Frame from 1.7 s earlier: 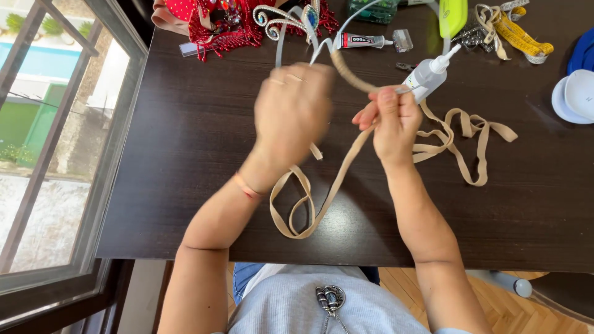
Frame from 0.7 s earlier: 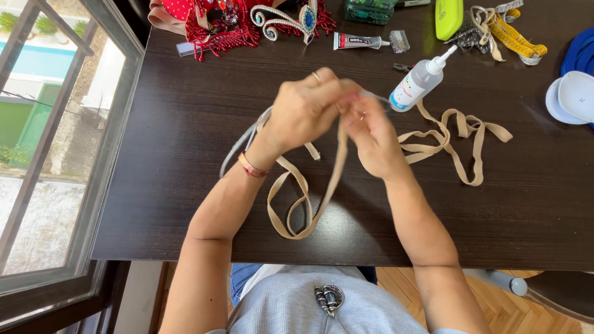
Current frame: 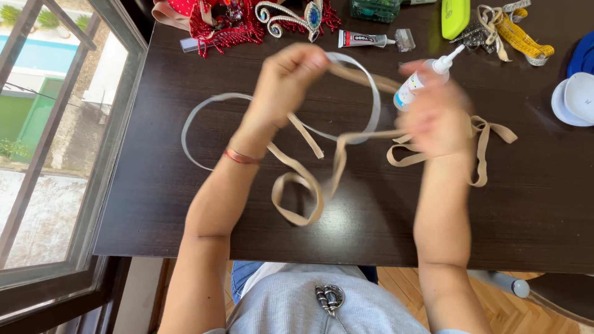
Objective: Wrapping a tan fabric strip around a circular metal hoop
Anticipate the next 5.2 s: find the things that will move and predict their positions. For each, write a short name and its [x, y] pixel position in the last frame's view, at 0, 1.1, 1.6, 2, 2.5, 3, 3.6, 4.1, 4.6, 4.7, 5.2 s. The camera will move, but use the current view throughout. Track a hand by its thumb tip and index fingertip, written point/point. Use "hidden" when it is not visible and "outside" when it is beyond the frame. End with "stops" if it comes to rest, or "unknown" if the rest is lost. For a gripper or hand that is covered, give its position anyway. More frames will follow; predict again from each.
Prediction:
double-loop metal wire hoop: [283, 100] [288, 111] [279, 105] [244, 84] [302, 126] [294, 127] [301, 68] [304, 76] [308, 98] [307, 96] [305, 109]
tan fabric strip: [320, 190] [325, 153] [324, 149] [356, 127] [363, 148] [357, 135] [324, 139] [350, 147] [360, 143] [361, 143] [359, 136]
left hand: [325, 59]/[328, 60] [341, 68]/[342, 70] [322, 52]/[324, 58] [267, 24]/[269, 31] [361, 88]/[357, 86] [340, 71]/[335, 93] [324, 41]/[319, 9] [354, 123]/[367, 97] [358, 123]/[373, 102] [368, 113]/[373, 98] [368, 108]/[374, 95]
right hand: [421, 77]/[407, 71] [348, 130]/[346, 128] [326, 157]/[315, 120] [415, 133]/[412, 111] [357, 97]/[354, 72] [353, 108]/[347, 99] [364, 98]/[352, 102] [377, 110]/[366, 109] [386, 110]/[378, 106] [387, 110]/[379, 104] [379, 104]/[371, 102]

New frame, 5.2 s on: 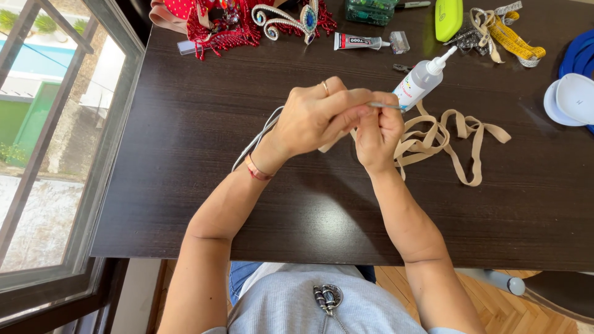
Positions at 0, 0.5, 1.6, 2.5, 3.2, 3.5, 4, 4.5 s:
double-loop metal wire hoop: [302, 111] [285, 93] [288, 116] [289, 119] [304, 64] [310, 58] [313, 57] [304, 64]
tan fabric strip: [355, 137] [349, 128] [351, 168] [333, 160] [342, 141] [354, 143] [348, 128] [339, 138]
left hand: [363, 110]/[369, 97] [315, 47]/[317, 55] [349, 76]/[340, 89] [355, 86]/[339, 102] [332, 90]/[314, 71] [351, 110]/[362, 85] [342, 94]/[350, 87] [400, 74]/[420, 29]
right hand: [374, 106]/[366, 104] [424, 78]/[429, 69] [355, 101]/[355, 71] [357, 106]/[354, 102] [368, 99]/[360, 102] [375, 93]/[369, 102] [376, 93]/[369, 97] [367, 96]/[363, 104]

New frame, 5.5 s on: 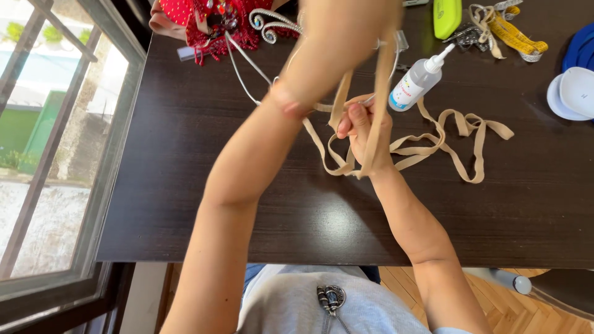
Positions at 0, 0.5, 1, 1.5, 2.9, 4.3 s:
double-loop metal wire hoop: [292, 74] [315, 48] [301, 73] [303, 83] [293, 89] [327, 142]
tan fabric strip: [348, 139] [379, 193] [355, 186] [356, 185] [352, 131] [352, 167]
left hand: [364, 15]/[373, 28] [418, 93]/[404, 120] [355, 104]/[357, 97] [364, 112]/[368, 94] [334, 70]/[334, 70] [355, 90]/[348, 89]
right hand: [354, 105]/[349, 108] [384, 97]/[377, 100] [379, 96]/[371, 101] [369, 110]/[363, 116] [413, 118]/[428, 83] [370, 97]/[360, 99]

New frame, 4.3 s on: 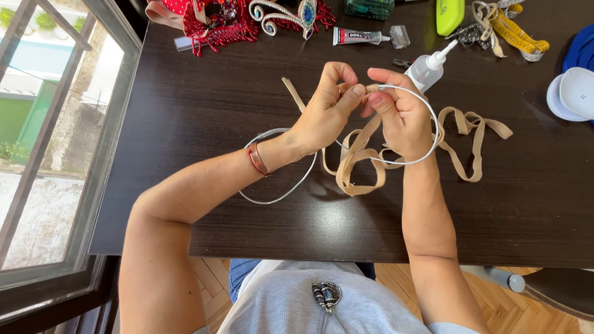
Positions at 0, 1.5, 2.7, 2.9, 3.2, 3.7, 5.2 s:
double-loop metal wire hoop: [329, 139] [308, 117] [316, 41] [331, 23] [346, 8] [311, 52] [263, 45]
tan fabric strip: [355, 165] [301, 157] [323, 92] [353, 120] [398, 221] [398, 225] [384, 152]
left hand: [360, 87]/[352, 86] [299, 115]/[297, 122] [461, 115]/[487, 63] [453, 182]/[484, 136] [429, 172]/[445, 182] [376, 96]/[377, 85] outside
right hand: [375, 95]/[364, 96] [377, 108]/[369, 109] [377, 88]/[370, 101] [387, 83]/[378, 98] [402, 80]/[392, 81] [385, 96]/[379, 95] [387, 184]/[358, 170]

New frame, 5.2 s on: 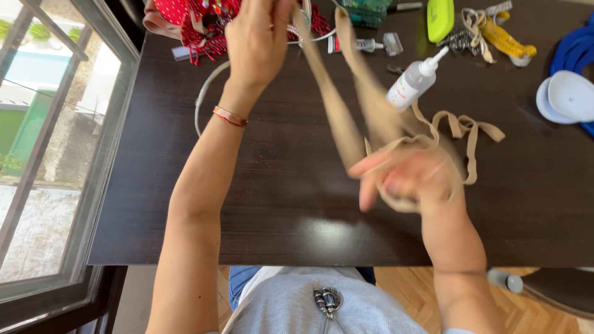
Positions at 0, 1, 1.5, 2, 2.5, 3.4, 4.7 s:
double-loop metal wire hoop: [260, 51] [295, 80] [300, 129] [305, 146] [309, 160] [318, 118] [327, 28]
tan fabric strip: [381, 153] [337, 126] [349, 144] [366, 163] [373, 169] [382, 170] [391, 127]
left hand: [287, 2]/outside [330, 51]/[325, 47] [353, 67]/[344, 75] [368, 91]/[355, 103] [348, 67]/[352, 93] [251, 81]/[333, 102] [420, 201]/[436, 185]
right hand: [384, 184]/[356, 171] [334, 65]/[328, 60] [392, 63]/[390, 59] [381, 101]/[353, 73] [359, 109]/[361, 79] [387, 102]/[384, 97] [372, 98]/[361, 102]

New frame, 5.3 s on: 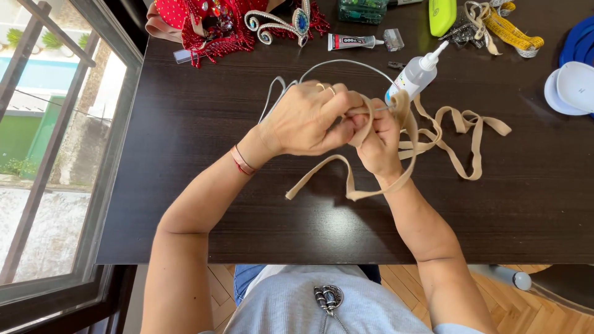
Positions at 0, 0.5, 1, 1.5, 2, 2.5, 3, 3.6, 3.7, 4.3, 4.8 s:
double-loop metal wire hoop: [297, 83] [281, 89] [297, 136] [288, 120] [308, 164] [310, 181] [318, 187] [320, 188] [327, 186] [304, 60] [309, 44]
tan fabric strip: [376, 181] [387, 182] [366, 151] [348, 133] [340, 173] [350, 197] [347, 190] [364, 214] [373, 199] [331, 75] [421, 113]
left hand: [355, 120]/[356, 108] [342, 112]/[345, 107] [345, 95]/[340, 96] [312, 44]/[307, 55] [363, 92]/[360, 101] [320, 62]/[344, 97] [346, 92]/[342, 100] [346, 126]/[349, 146] [346, 128]/[351, 149] [289, 60]/[313, 77] [481, 163]/[457, 155]
right hand: [360, 115]/[356, 120] [425, 104]/[348, 126] [354, 129]/[360, 64] [434, 144]/[421, 100] [355, 106]/[347, 79] [357, 111]/[347, 102] [358, 115]/[353, 108] [372, 118]/[369, 112] [368, 120]/[364, 116] [376, 100]/[375, 100] [373, 95]/[368, 97]

